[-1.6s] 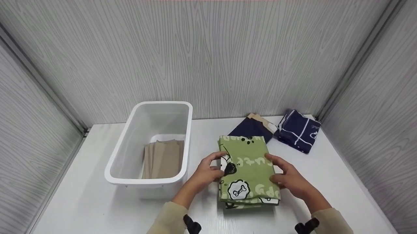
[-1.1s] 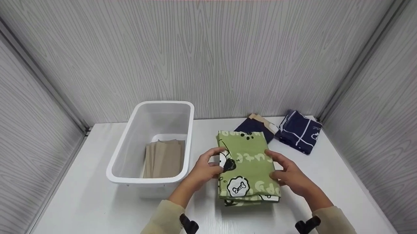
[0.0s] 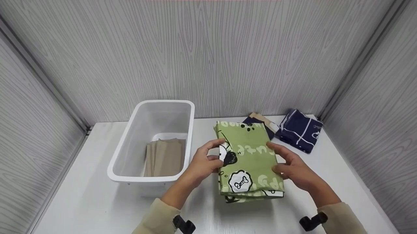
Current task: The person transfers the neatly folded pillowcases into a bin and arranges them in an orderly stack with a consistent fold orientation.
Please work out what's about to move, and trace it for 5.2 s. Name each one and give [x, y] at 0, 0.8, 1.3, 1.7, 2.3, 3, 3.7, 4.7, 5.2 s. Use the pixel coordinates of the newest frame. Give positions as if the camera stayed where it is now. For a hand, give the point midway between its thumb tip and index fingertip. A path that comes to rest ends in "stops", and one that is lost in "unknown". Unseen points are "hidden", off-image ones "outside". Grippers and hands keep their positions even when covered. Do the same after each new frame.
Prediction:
green cartoon-print pillowcase: [248, 160] [244, 154] [241, 151] [238, 149] [230, 147] [222, 145] [213, 142] [200, 141] [196, 140]
left hand: [221, 149] [216, 144] [213, 141] [209, 138] [200, 136] [192, 136] [183, 133] [170, 132] [166, 130]
right hand: [266, 153] [263, 146] [261, 144] [257, 141] [250, 137] [243, 135] [235, 132] [223, 131] [219, 131]

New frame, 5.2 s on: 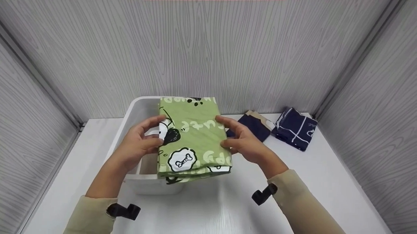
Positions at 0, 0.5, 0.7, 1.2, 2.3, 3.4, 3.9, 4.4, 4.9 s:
green cartoon-print pillowcase: [192, 138] [190, 137] [189, 137] [185, 135] [171, 133] [163, 133] [158, 134] [155, 133] [154, 133]
left hand: [162, 127] [159, 126] [159, 126] [155, 124] [143, 123] [136, 121] [134, 122] [134, 120] [135, 118]
right hand: [216, 128] [213, 127] [212, 128] [207, 126] [194, 124] [182, 123] [175, 126] [172, 126] [171, 126]

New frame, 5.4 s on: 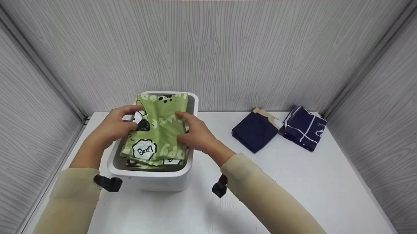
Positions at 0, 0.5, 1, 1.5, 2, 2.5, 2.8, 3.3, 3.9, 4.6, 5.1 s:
green cartoon-print pillowcase: [158, 129] [160, 130] [160, 129] [160, 131] [161, 131] [161, 132] [165, 148] stops
left hand: [137, 114] [137, 115] [136, 115] [137, 115] [137, 116] [138, 116] [135, 119] [142, 118] [176, 128] [220, 146] [234, 153]
right hand: [176, 122] [177, 122] [177, 122] [178, 122] [179, 122] [181, 121] [185, 119] [194, 120] [217, 126] [242, 136] [249, 142]

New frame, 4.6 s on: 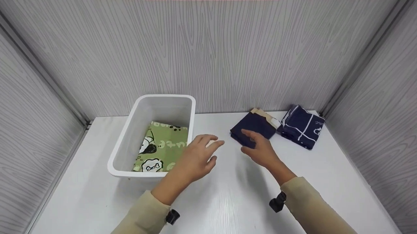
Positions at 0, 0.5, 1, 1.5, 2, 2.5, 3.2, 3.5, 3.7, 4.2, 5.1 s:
navy and tan pillowcase: [254, 129] [254, 129] [254, 129] [254, 129] [255, 128] [253, 130] [249, 137] [249, 138] [249, 138] [248, 140] [244, 145]
left hand: [217, 145] [231, 152] [238, 148] [242, 145] [242, 142] [240, 146] [238, 156] [238, 158] [238, 159] [237, 159] [239, 168]
right hand: [239, 136] [247, 142] [249, 146] [247, 147] [247, 148] [247, 152] [246, 162] [247, 163] [246, 164] [246, 166] [247, 172]

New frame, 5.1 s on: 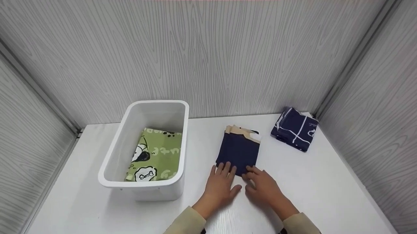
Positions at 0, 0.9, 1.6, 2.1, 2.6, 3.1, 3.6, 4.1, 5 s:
navy and tan pillowcase: [239, 150] [236, 156] [235, 157] [235, 157] [236, 157] [236, 159] [236, 159] [236, 160] [239, 162]
left hand: [234, 173] [238, 182] [238, 184] [235, 184] [224, 164] [212, 155] [211, 155] [209, 155] [212, 153]
right hand: [243, 177] [244, 182] [244, 183] [244, 183] [244, 177] [258, 159] [260, 157] [264, 157] [264, 156]

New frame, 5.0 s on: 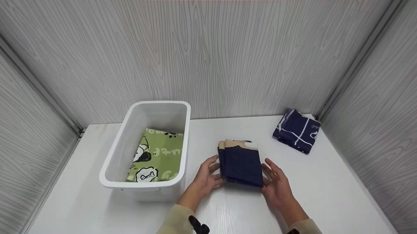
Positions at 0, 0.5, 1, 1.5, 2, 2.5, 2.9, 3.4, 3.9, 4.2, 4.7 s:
left hand: [214, 154] [216, 150] [216, 149] [216, 149] [220, 155] [222, 160] [223, 161] stops
right hand: [265, 158] [261, 157] [260, 157] [256, 155] [252, 161] [250, 164] [251, 166] stops

